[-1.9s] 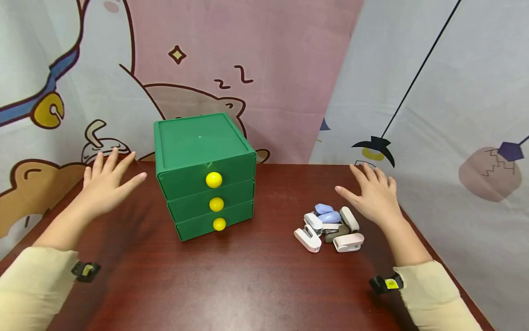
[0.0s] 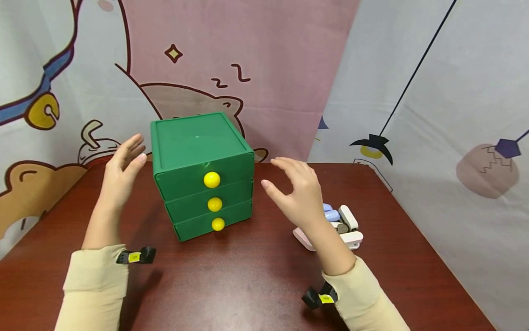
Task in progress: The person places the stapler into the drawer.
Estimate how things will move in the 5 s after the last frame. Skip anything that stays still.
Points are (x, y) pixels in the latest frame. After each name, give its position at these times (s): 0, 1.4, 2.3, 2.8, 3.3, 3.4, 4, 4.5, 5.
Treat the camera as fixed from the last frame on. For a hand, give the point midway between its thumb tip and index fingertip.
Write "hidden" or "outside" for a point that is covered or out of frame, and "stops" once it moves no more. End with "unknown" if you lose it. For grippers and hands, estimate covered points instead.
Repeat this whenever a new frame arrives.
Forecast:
green drawer with yellow knob: (207, 177) (207, 177) (210, 181) (213, 193) (219, 206) (220, 209) (224, 212) stops
left hand: (147, 144) (157, 148) stops
right hand: (273, 172) (219, 183) (218, 188) (223, 202) (230, 217) (231, 219) (239, 225) (275, 217) (309, 196)

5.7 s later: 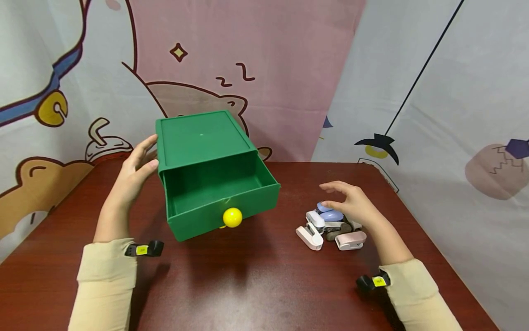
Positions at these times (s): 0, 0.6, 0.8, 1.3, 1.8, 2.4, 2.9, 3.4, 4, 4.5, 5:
light blue mini stapler: (325, 207) (325, 207) (325, 207) (325, 206) (322, 201) (316, 191) (309, 179) (295, 162) (259, 157) (245, 167) (245, 178)
right hand: (327, 197) (328, 203) (327, 205) (327, 205) (325, 198) (320, 185) (313, 171) (300, 155) (260, 148) (243, 160) (242, 173)

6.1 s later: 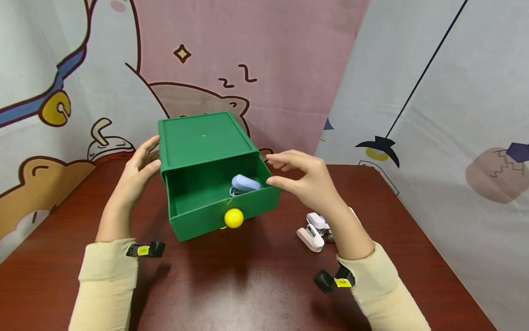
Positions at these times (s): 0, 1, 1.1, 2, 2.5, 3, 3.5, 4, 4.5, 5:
white mini stapler: (316, 222) (316, 222) (316, 222) (316, 222) (316, 222) (316, 218) (318, 211) (316, 204) (315, 197) (311, 186)
right hand: (273, 172) (313, 198) (316, 200) (320, 218) (320, 223) (319, 219) (320, 209) (319, 201) (319, 195) (314, 184)

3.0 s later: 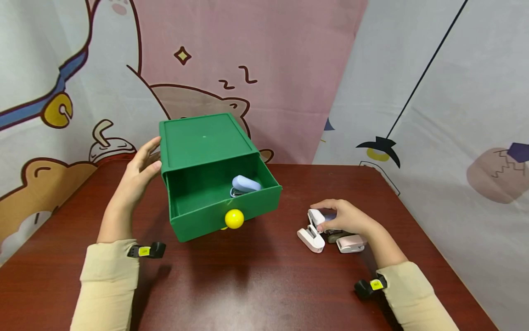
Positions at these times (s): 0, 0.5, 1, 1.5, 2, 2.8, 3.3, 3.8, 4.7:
white mini stapler: (316, 219) (317, 211) (316, 204) (314, 197) (310, 187) (258, 161) (227, 169) (219, 179) (221, 194)
right hand: (319, 219) (320, 209) (319, 202) (319, 196) (314, 185) (260, 159) (228, 166) (220, 176) (221, 184)

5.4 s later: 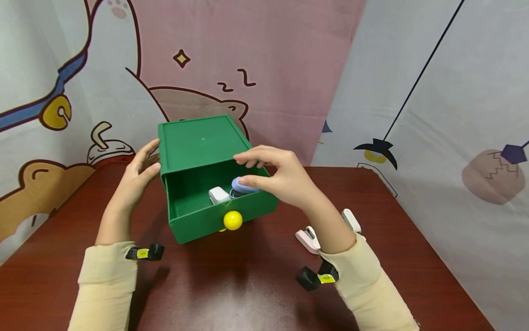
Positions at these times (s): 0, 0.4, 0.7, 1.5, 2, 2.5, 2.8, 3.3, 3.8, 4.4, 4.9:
pink and white mini stapler: (308, 241) (308, 241) (308, 241) (308, 241) (308, 241) (308, 241) (308, 241) (311, 242) (310, 240) (309, 230) (304, 218)
right hand: (243, 172) (272, 178) (287, 185) (307, 212) (311, 228) (313, 235) (314, 238) (313, 241) (310, 240) (310, 230) (306, 218)

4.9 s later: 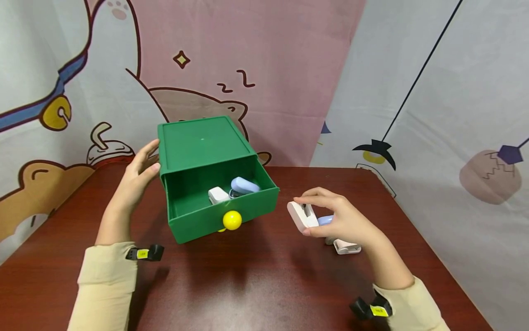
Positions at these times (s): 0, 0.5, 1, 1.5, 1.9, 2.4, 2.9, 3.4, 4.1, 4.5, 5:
pink and white mini stapler: (303, 217) (297, 209) (269, 188) (228, 175) (206, 177) (193, 187) (195, 192) (199, 203) stops
right hand: (305, 218) (300, 209) (270, 190) (228, 175) (206, 176) (192, 187) (193, 195) (195, 184) (221, 192) (236, 213) (237, 226)

